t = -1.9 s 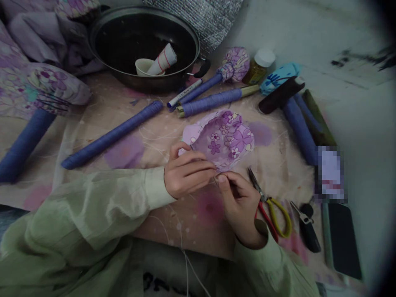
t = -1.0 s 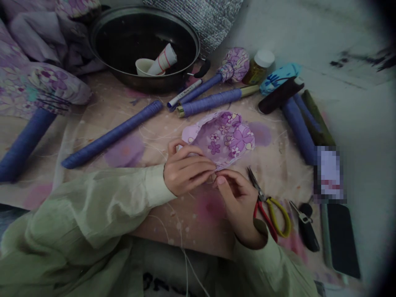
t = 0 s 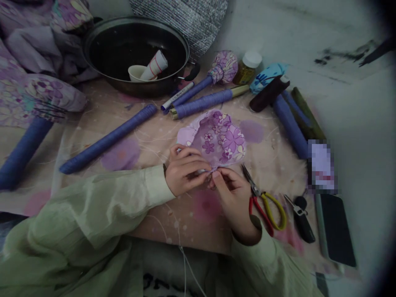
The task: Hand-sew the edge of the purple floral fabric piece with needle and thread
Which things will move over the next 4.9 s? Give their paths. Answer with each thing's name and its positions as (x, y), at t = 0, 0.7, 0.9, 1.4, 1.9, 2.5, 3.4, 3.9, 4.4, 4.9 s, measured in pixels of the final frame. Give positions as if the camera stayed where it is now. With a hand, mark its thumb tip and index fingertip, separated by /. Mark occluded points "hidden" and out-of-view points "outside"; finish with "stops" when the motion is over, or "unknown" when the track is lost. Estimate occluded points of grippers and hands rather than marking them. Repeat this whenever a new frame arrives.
small purple floral fabric piece: (214, 139) (210, 135) (210, 135) (208, 135) (209, 141) (208, 161) (197, 164) (231, 215) (210, 203) (206, 196)
sewing needle with thread: (212, 172) (210, 164) (209, 163) (208, 145) (241, 119) (227, 173) (187, 163) (249, 200) (231, 163) (214, 156)
left hand: (209, 172)/(210, 171) (205, 171)/(206, 170) (204, 172)/(207, 171) (203, 169)/(205, 169) (203, 172)/(205, 172) (195, 156)/(196, 154) (175, 175)/(173, 162) (228, 211)/(222, 165) (226, 168)/(218, 160) (208, 154)/(206, 152)
right hand: (213, 172)/(210, 177) (209, 164)/(211, 168) (208, 163)/(211, 173) (213, 149)/(209, 157) (241, 115)/(233, 124) (224, 174)/(229, 192) (185, 164)/(182, 170) (256, 223)/(239, 221) (233, 164)/(226, 168) (215, 159)/(212, 165)

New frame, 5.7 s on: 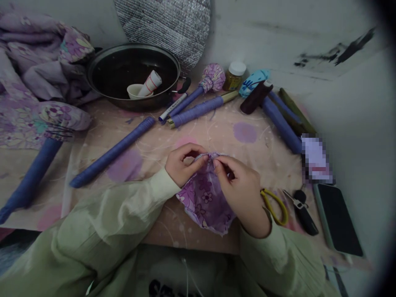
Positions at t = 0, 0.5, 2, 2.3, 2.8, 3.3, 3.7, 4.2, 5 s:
sewing needle with thread: (213, 158) (212, 158) (213, 157) (212, 158) (211, 159) (213, 166) stops
left hand: (208, 157)/(207, 155) (209, 158)/(208, 155) (209, 158)/(210, 157) (208, 160)/(211, 160) (205, 163)/(210, 161) (206, 165)/(209, 164) stops
right hand: (216, 162)/(209, 163) (215, 162)/(209, 162) (216, 160)/(208, 161) (216, 161)/(208, 163) (214, 161)/(208, 165) (219, 169)/(212, 169) (218, 170)/(212, 169) (220, 170)/(212, 170) (219, 170)/(212, 172)

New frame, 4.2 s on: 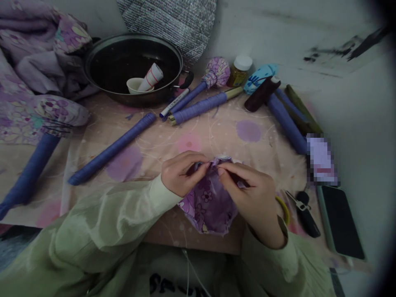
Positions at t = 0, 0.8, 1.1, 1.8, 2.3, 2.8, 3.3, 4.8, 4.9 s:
sewing needle with thread: (216, 167) (216, 167) (215, 167) (215, 168) (214, 171) (231, 153) (210, 153) (310, 183) (309, 190)
left hand: (209, 164)/(210, 163) (209, 166)/(212, 166) (211, 169)/(215, 167) (211, 166)/(211, 165) (210, 166)/(209, 168) (209, 171)/(210, 172) (206, 170)/(209, 172) (231, 165)/(221, 161) (230, 168)/(217, 170)
right hand: (222, 171)/(215, 170) (222, 170)/(215, 173) (219, 170)/(213, 173) (219, 171)/(214, 176) (218, 173)/(214, 178) (234, 156)/(227, 156) (210, 157)/(208, 163) (331, 185)/(300, 190) (328, 197)/(296, 196)

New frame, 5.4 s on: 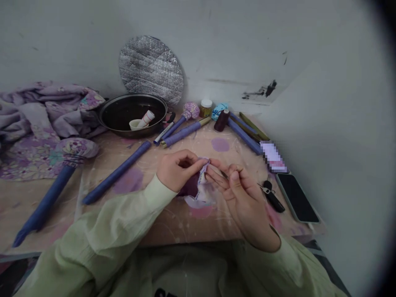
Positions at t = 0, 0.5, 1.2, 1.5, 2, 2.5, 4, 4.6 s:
small purple floral fabric piece: (197, 182) (212, 177) (206, 151) (189, 134) (181, 158) stops
sewing needle with thread: (226, 173) (241, 187) (233, 175) (212, 170) (196, 184) (195, 182) stops
left hand: (207, 159)/(198, 167) (222, 175)/(223, 173) (210, 136)/(207, 135) (195, 146)/(196, 146) (189, 179)/(189, 178) stops
right hand: (232, 169)/(229, 174) (245, 187)/(238, 185) (240, 172)/(236, 174) (214, 168)/(212, 170) (197, 186)/(197, 186) (196, 185)/(195, 185) stops

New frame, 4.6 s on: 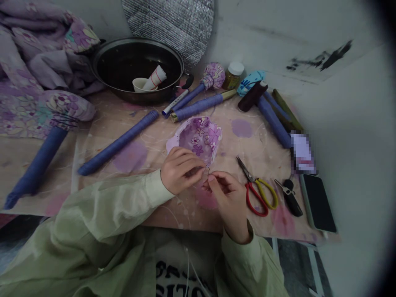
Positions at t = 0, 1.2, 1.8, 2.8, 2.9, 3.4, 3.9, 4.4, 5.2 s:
small purple floral fabric piece: (197, 141) (195, 142) (194, 142) (206, 175) (203, 177) (197, 182) (207, 176) (210, 175) (200, 179)
sewing needle with thread: (207, 173) (212, 146) (224, 118) (226, 184) (214, 193) (211, 180) (217, 198) (206, 189) (243, 179)
left hand: (205, 169)/(204, 167) (202, 171)/(206, 169) (203, 173)/(204, 173) (199, 167)/(192, 160) (194, 165)/(193, 165) (184, 185)/(180, 179) (196, 188)/(200, 185) (200, 187)/(202, 184) (195, 189)/(191, 186)
right hand: (209, 176)/(209, 177) (211, 148)/(209, 154) (223, 117)/(223, 127) (226, 192)/(224, 198) (214, 196)/(211, 201) (210, 183)/(207, 183) (220, 200)/(215, 200) (209, 194)/(203, 196) (247, 181)/(243, 182)

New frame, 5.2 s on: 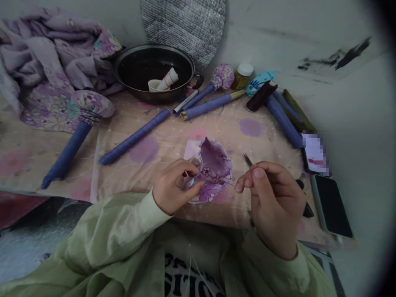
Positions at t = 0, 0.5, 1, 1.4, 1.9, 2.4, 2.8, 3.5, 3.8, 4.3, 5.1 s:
small purple floral fabric piece: (209, 170) (209, 169) (229, 160) (224, 155) stops
sewing needle with thread: (250, 168) (249, 167) (286, 171) (217, 159) (209, 157) (208, 157) (209, 157) (209, 158) (212, 162) stops
left hand: (203, 179)/(200, 176) (198, 172)/(196, 171) (220, 161)/(219, 162) (207, 157)/(206, 155) (205, 157)/(205, 156) (205, 157)/(204, 156) (205, 158)/(207, 159) (206, 160)/(209, 160) stops
right hand: (254, 170)/(251, 172) (252, 168)/(249, 170) (286, 169)/(284, 168) (220, 163)/(216, 163) (213, 160)/(209, 162) (212, 160)/(208, 161) (213, 161)/(208, 162) (212, 160)/(207, 161) (215, 166)/(210, 166) stops

